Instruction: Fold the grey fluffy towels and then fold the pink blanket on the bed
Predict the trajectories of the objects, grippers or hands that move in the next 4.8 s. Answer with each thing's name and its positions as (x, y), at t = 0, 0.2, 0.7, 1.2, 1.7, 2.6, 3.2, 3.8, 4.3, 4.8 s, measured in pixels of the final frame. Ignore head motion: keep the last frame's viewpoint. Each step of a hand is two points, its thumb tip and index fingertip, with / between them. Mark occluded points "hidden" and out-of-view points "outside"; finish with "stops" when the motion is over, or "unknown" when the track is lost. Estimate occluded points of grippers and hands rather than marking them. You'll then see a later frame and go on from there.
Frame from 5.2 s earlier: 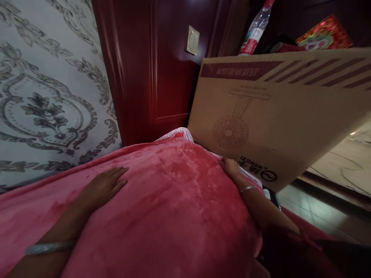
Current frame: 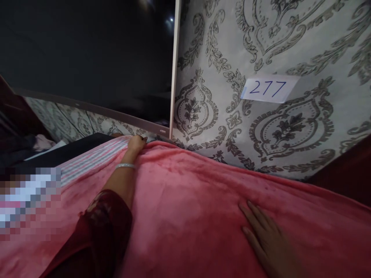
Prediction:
pink fleece blanket: (235, 225) (234, 225) (234, 226) (234, 227) (232, 227) (230, 234) stops
left hand: (147, 138)/(144, 143) (150, 145)/(142, 145) unknown
right hand: (248, 229)/(240, 205) (247, 229)/(240, 206) (247, 228)/(240, 206) (247, 228)/(239, 206) (246, 228)/(239, 206) (245, 227)/(238, 205) (243, 222)/(238, 203) (266, 273)/(254, 237) outside unknown

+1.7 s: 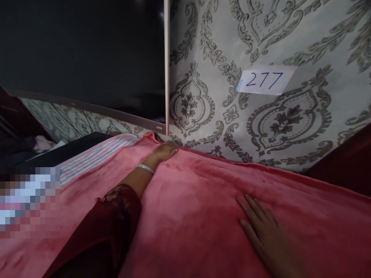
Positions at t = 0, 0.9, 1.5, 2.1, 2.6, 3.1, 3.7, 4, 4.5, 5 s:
pink fleece blanket: (232, 220) (230, 227) (230, 227) (230, 227) (230, 227) (230, 227) (230, 227) (230, 227) (223, 222) (203, 217)
right hand: (243, 221)/(237, 199) (242, 219)/(235, 199) (240, 215)/(235, 197) (261, 262)/(251, 229) outside unknown

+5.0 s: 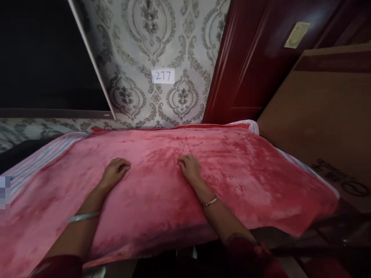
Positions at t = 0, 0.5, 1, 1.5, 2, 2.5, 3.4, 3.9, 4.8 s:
pink fleece blanket: (168, 178) (172, 177) (175, 177) (175, 176) (182, 177) (183, 174) (185, 177) stops
left hand: (129, 166)/(130, 167) (127, 164)/(127, 167) (123, 162)/(124, 165) (123, 163)/(124, 165) (127, 170)/(131, 172) (52, 177)/(57, 173) (34, 175)/(44, 171) (32, 177)/(41, 175) (39, 179)/(42, 180)
right hand: (181, 162)/(179, 160) (183, 160)/(181, 161) (185, 159)/(181, 161) (179, 165)/(178, 164) (182, 166)/(182, 169) (182, 168)/(182, 170) (183, 166)/(183, 167) stops

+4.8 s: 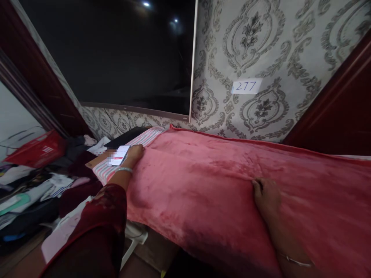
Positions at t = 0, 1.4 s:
left hand: (142, 149)/(142, 150) (150, 142)/(151, 141)

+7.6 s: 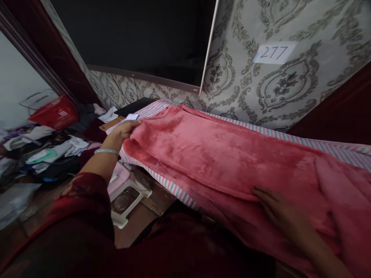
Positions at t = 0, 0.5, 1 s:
left hand: (144, 123)/(144, 122) (147, 108)/(146, 108) (147, 133)/(142, 133)
right hand: (261, 201)/(256, 190) (263, 203)/(260, 189) (270, 196)/(266, 192)

